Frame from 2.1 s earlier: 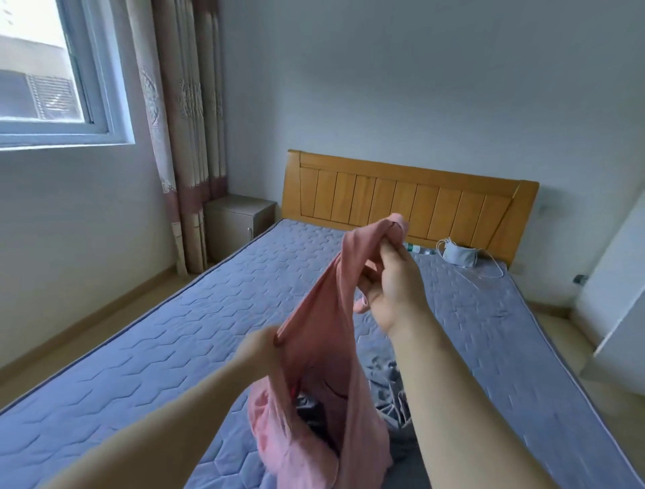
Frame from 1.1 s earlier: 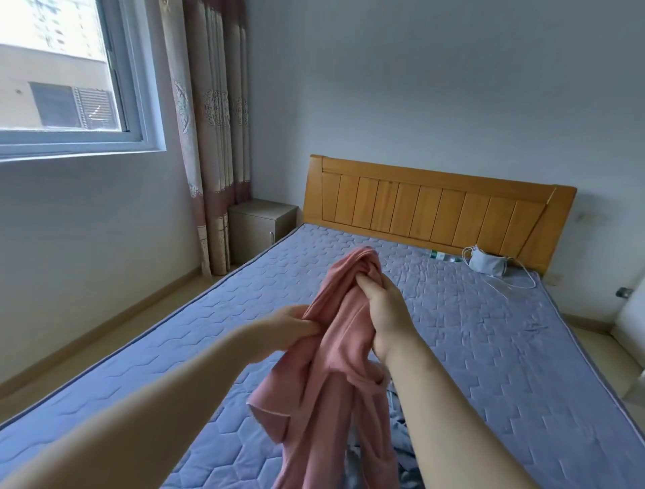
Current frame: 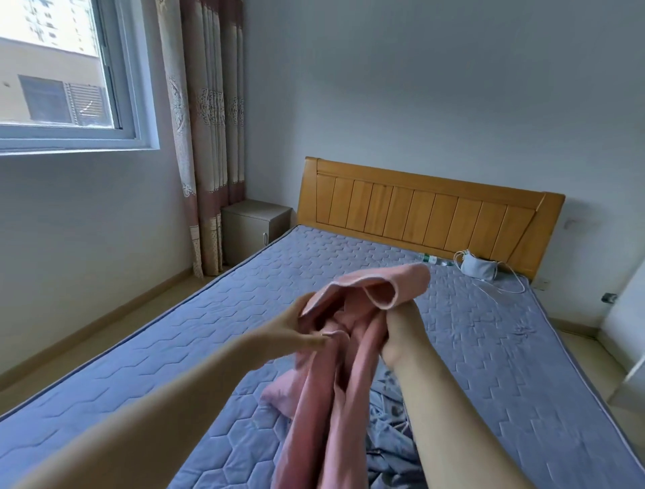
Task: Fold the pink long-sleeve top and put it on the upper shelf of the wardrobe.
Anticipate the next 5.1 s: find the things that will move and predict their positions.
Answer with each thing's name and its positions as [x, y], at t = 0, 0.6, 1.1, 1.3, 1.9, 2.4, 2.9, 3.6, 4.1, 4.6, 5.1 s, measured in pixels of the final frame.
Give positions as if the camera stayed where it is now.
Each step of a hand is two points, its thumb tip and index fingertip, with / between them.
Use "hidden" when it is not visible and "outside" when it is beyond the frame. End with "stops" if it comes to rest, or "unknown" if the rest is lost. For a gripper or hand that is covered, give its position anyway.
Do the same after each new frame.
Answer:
pink long-sleeve top: [338, 378] [375, 394] [416, 451] outside outside outside outside outside outside outside outside
left hand: [335, 343]/[331, 297] [360, 332]/[362, 302] [420, 327]/[401, 318] [423, 339]/[416, 354] [589, 448]/[577, 477] [635, 399]/[635, 394] [532, 485]/[522, 472] outside [461, 363]/[464, 371] [470, 472]/[464, 470] outside
right hand: [359, 283]/[356, 287] [431, 278]/[404, 288] [501, 337]/[498, 356] [551, 365]/[567, 399] outside outside outside outside outside outside outside

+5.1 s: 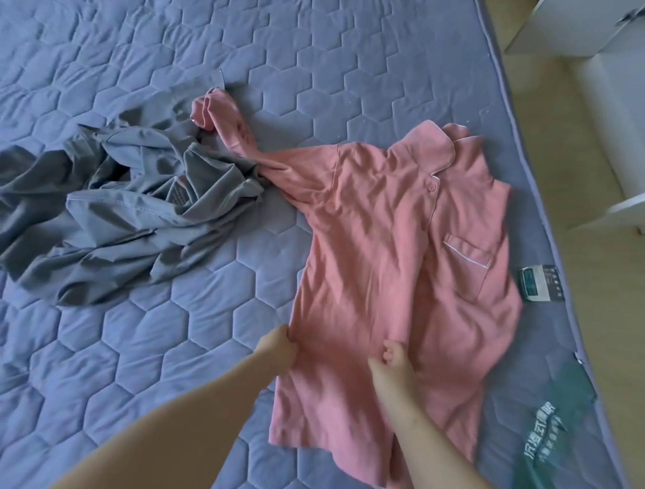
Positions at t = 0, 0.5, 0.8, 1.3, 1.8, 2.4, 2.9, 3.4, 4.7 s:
pink long-sleeve top: [398, 297] [384, 311] [379, 312] [385, 312] [404, 300] [389, 277] [397, 284] [438, 322] [412, 289]
left hand: [288, 343]/[289, 340] [251, 361]/[237, 364] [213, 371]/[207, 365] [361, 434]/[382, 390] [411, 373]/[416, 381] [342, 333]/[351, 341] [370, 334]/[382, 343] [535, 461]/[522, 429] [414, 207]/[428, 190]
right hand: [370, 359]/[380, 342] [331, 389]/[341, 370] [348, 410]/[355, 388] [446, 458]/[475, 443] [418, 427]/[410, 416] [405, 348]/[417, 348] [518, 388]/[503, 385] outside [517, 266]/[510, 258]

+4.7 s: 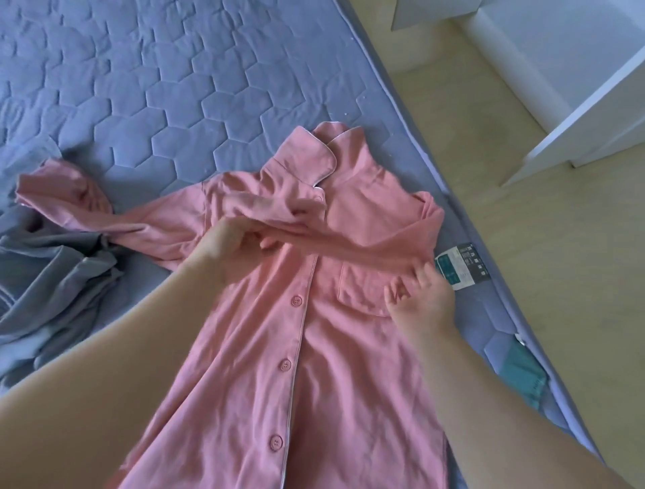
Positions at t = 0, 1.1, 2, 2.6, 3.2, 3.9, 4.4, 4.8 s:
pink long-sleeve top: [302, 328] [295, 317] [296, 320] [298, 316] [297, 304] [275, 301] [264, 303] [252, 304]
left hand: [272, 235]/[279, 212] [179, 225]/[182, 206] [173, 261]/[198, 252] [185, 244]/[195, 225] [145, 216]/[146, 225] [0, 180]/[33, 174] outside/[13, 166] outside
right hand: [418, 261]/[410, 252] [417, 273]/[427, 262] [426, 272]/[423, 270] [423, 280]/[421, 271] [329, 299]/[349, 269] [300, 293]/[322, 261] [281, 273]/[291, 237] [239, 306]/[247, 270]

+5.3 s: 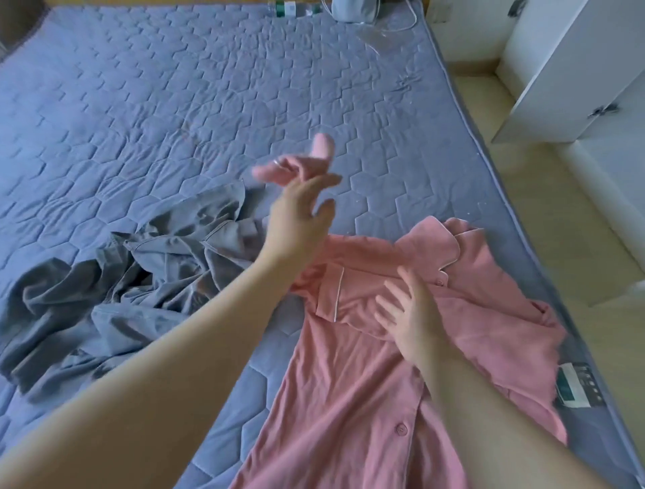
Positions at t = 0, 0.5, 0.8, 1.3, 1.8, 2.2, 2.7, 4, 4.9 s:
pink long-sleeve top: [408, 368] [428, 380] [425, 375] [423, 376] [414, 424] [407, 432] [415, 427] [457, 301] [447, 356]
left hand: [333, 207]/[349, 185] [421, 372]/[428, 372] [402, 355]/[409, 356] [413, 380]/[407, 366] outside/[374, 481] outside outside [421, 333]/[440, 288] [374, 389]/[377, 389]
right hand: [407, 270]/[395, 265] [477, 356]/[484, 358] [453, 341]/[461, 333] [528, 395]/[535, 397] outside outside outside [491, 355]/[505, 321] [485, 443]/[490, 453]

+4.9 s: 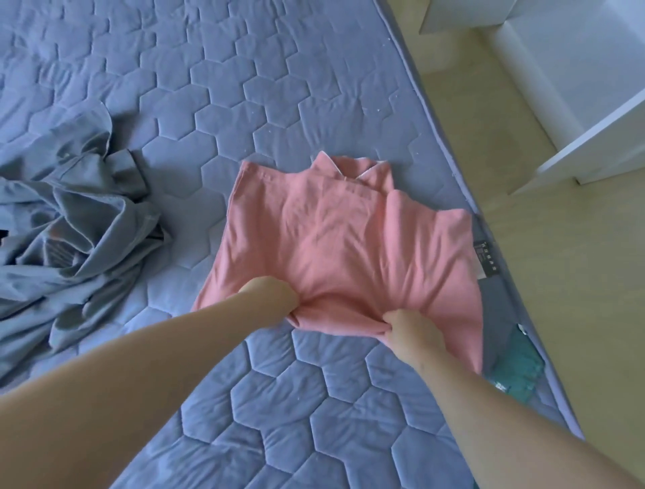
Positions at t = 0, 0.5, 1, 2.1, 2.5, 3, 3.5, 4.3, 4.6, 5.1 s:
pink long-sleeve top: [348, 257] [333, 349] [329, 346] [339, 325] [336, 329] [339, 328] [400, 216] [336, 349] [331, 347] [336, 393]
left hand: [279, 303]/[286, 303] [285, 344]/[290, 336] [288, 257]/[282, 247] [336, 276]/[339, 231] [345, 269]/[345, 216] [340, 268]/[340, 253] [276, 176]/[307, 143] [256, 335]/[252, 324] [258, 330]/[231, 302] [274, 371]/[271, 363]
right hand: [385, 326]/[388, 333] [390, 377]/[381, 380] [381, 284]/[385, 273] [390, 383]/[386, 390] [340, 403]/[321, 426] [368, 383]/[372, 373] [546, 235]/[539, 238] [418, 356]/[420, 351] [405, 370]/[420, 373] [405, 409]/[416, 409]

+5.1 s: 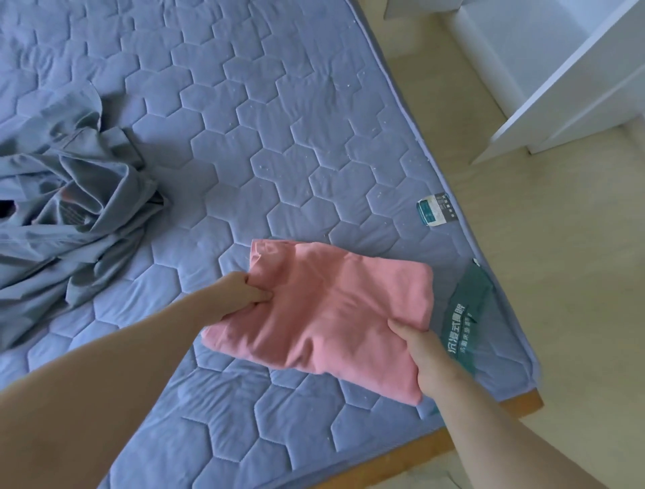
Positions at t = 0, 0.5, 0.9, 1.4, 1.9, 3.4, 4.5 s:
pink long-sleeve top: [328, 315] [416, 403] outside outside outside outside hidden
left hand: [274, 298]/[271, 293] [347, 351]/[345, 349] outside outside outside unknown
right hand: [384, 321]/[394, 327] [511, 441]/[517, 436] outside outside outside unknown

